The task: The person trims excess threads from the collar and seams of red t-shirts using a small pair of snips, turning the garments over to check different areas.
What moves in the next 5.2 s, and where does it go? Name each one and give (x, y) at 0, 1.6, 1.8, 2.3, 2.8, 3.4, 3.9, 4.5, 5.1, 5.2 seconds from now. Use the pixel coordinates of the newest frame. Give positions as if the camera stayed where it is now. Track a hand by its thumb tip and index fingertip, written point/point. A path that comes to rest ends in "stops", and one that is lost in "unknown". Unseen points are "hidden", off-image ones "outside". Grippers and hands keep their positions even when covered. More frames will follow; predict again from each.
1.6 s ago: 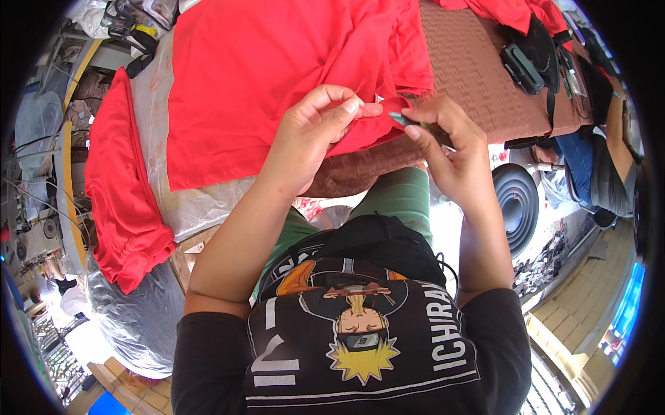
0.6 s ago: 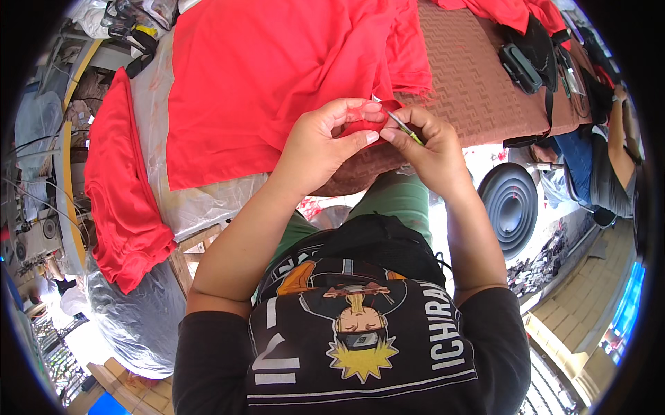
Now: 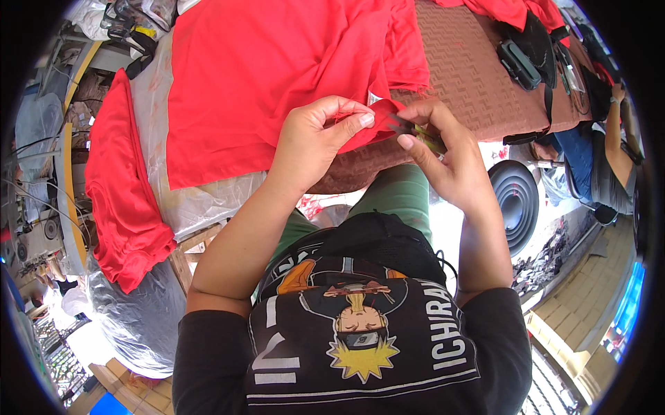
red t-shirt: (291, 78) (286, 79) (286, 79) (289, 62) (298, 69) (296, 74) stops
small thread snips: (416, 131) (436, 121) (412, 134) (430, 99) (428, 107) (430, 119) (401, 117) stops
left hand: (367, 118)/(367, 113) (300, 211)/(328, 168) (328, 157)/(331, 122) (316, 71)/(305, 56) (363, 117)/(360, 108) (368, 121)/(368, 116) (366, 127)/(368, 120) (368, 128)/(369, 121) unknown
right hand: (400, 138)/(407, 119) (420, 132)/(431, 109) (403, 132)/(399, 108) (404, 97)/(400, 98) (407, 110)/(411, 111) (411, 115)/(418, 113) (399, 125)/(401, 109) stops

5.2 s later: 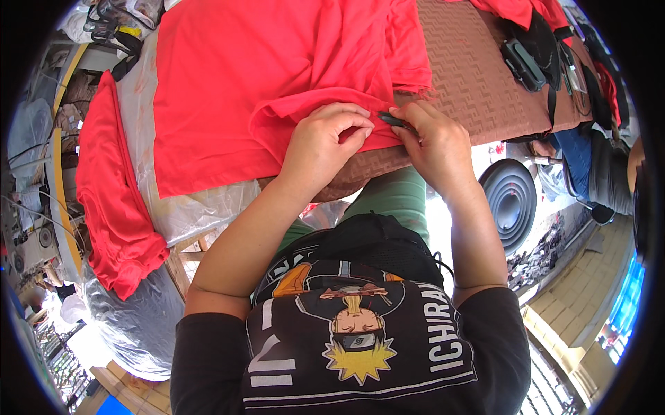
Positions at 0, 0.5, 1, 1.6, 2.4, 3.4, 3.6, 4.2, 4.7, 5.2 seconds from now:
red t-shirt: (286, 78) (286, 77) (286, 77) (285, 74) (280, 55) (280, 70) (265, 74) (280, 70) (266, 72) (264, 72)
small thread snips: (399, 122) (397, 122) (398, 123) (397, 117) (435, 76) (466, 87) (499, 62) (330, 110) (291, 123) (273, 129)
right hand: (399, 129)/(399, 116) (399, 129)/(398, 116) (398, 129)/(397, 116) (395, 123)/(395, 111) (416, 80)/(418, 63) (464, 80)/(460, 63) (466, 55)/(459, 38) (317, 115)/(312, 104) (277, 134)/(280, 117) (265, 138)/(267, 126)

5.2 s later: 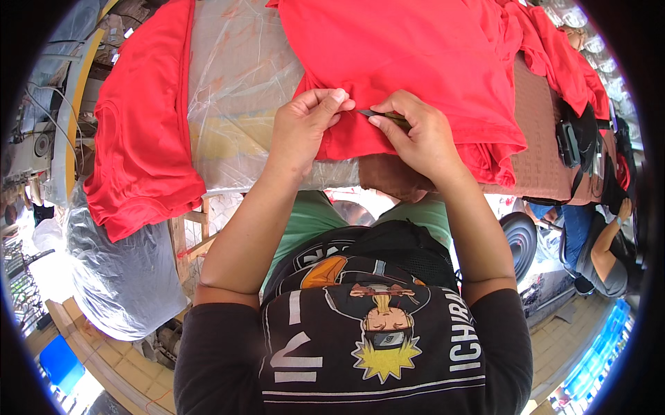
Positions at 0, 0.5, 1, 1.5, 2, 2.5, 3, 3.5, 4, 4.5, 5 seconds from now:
red t-shirt: (403, 64) (403, 62) (402, 62) (406, 61) (405, 58) (414, 63) (415, 65) (415, 67) (368, 59) (368, 59) (428, 59)
small thread snips: (387, 117) (382, 110) (385, 109) (405, 135) (393, 156) (410, 152) (378, 142) (383, 143) (450, 112) (463, 113) (443, 155)
left hand: (340, 91)/(344, 95) (335, 93)/(342, 97) (335, 140)/(337, 144) (332, 165)/(329, 125) (331, 150)/(330, 133) (338, 145)/(330, 112) (343, 148)/(336, 114) (341, 148)/(335, 116) (205, 164)/(170, 128) (183, 184)/(170, 152) (333, 143)/(332, 129)
right hand: (375, 122)/(381, 112) (372, 116)/(381, 104) (374, 112)/(380, 102) (381, 142)/(393, 114) (389, 157)/(390, 142) (392, 160)/(399, 137) (368, 153)/(372, 128) (371, 151)/(375, 133) (427, 113)/(434, 94) (445, 107)/(453, 89) (418, 144)/(429, 121)

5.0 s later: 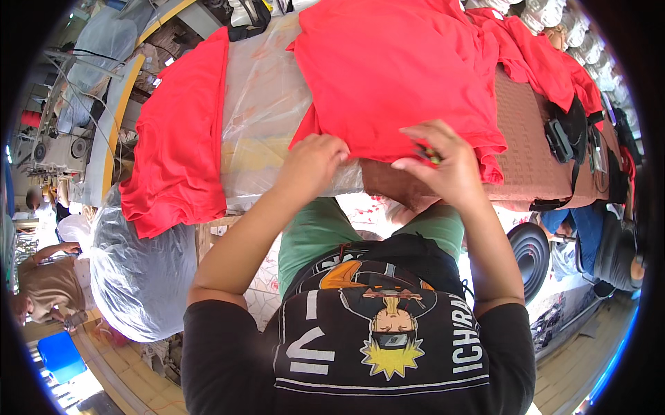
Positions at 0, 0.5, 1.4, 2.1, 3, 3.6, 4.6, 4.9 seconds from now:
red t-shirt: (397, 78) (406, 99) (402, 101) (398, 102) (398, 100) (400, 101) (401, 102) (398, 94)
small thread snips: (428, 155) (609, 148) (405, 149) (405, 150) (382, 161) (386, 166) (433, 131) (484, 118)
left hand: (343, 157)/(342, 146) (231, 132)/(245, 108) (359, 182)/(351, 157) (352, 175)/(351, 170) (344, 198)/(344, 191) (353, 179)/(351, 172) (291, 207)/(292, 197) (335, 156)/(329, 146)
right hand: (407, 148)/(413, 129) (573, 135)/(571, 122) (395, 150)/(394, 141) (393, 152)/(395, 144) (379, 165)/(379, 152) (377, 173)/(378, 161) (418, 134)/(424, 119) (478, 116)/(487, 102)

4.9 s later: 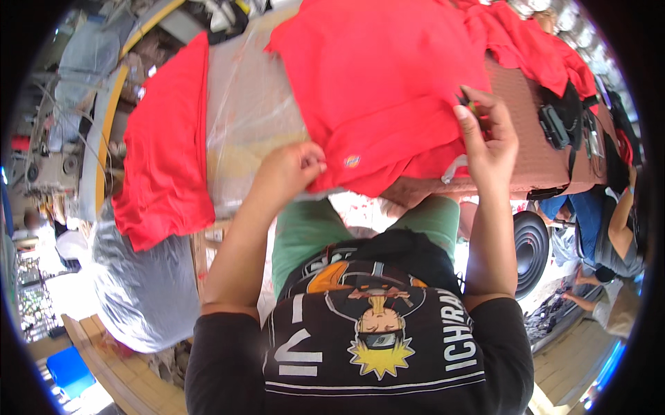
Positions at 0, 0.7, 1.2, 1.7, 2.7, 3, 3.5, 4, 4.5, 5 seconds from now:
red t-shirt: (379, 88) (414, 70) (331, 39) (339, 29) hidden (411, 3) (468, 98) (442, 82) (432, 90) (426, 95)
small thread snips: (472, 108) (594, 140) (503, 59) outside (537, 48) (576, 90) (556, 147) (453, 143) (485, 176) (462, 174)
left hand: (318, 157)/(311, 147) (212, 94)/(205, 80) (317, 131)/(294, 103) (299, 143)/(294, 123) unknown
right hand: (465, 106)/(474, 91) (595, 134)/(597, 129) (492, 51)/(489, 51) outside unknown

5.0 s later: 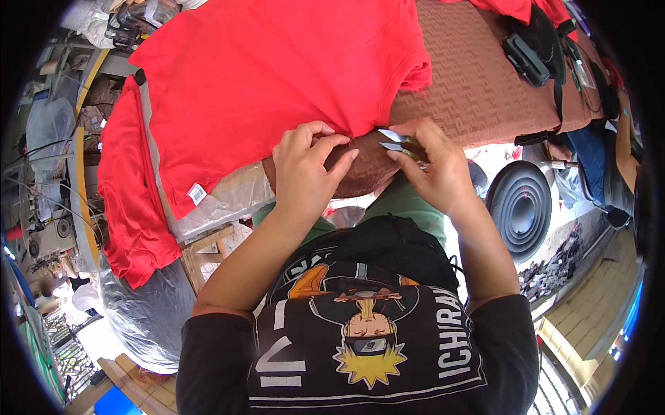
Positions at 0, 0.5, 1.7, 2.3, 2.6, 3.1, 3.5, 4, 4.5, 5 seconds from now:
red t-shirt: (281, 83) (276, 90) (275, 64) (284, 79) (294, 88) (291, 91) (287, 88) (284, 99) (285, 101) (282, 93)
small thread snips: (405, 146) (368, 147) (512, 100) (446, 118) (446, 115) (442, 92) (434, 140) (414, 141) (442, 147) (418, 128)
left hand: (349, 155)/(343, 143) (350, 160)/(349, 152) (368, 100)/(365, 87) (366, 148)/(368, 132) (386, 145)/(389, 115) (380, 128)/(380, 121) (372, 123)/(375, 121) (377, 127)/(378, 126) (368, 163)/(370, 146) (354, 115)/(359, 114)
right hand: (396, 153)/(398, 131) (375, 155)/(372, 137) (473, 92)/(472, 70) (406, 127)/(404, 127) (411, 114)/(410, 119) (414, 93)/(419, 94) (419, 144)/(418, 130) (403, 147)/(400, 136) (413, 160)/(419, 120) (384, 128)/(384, 130)

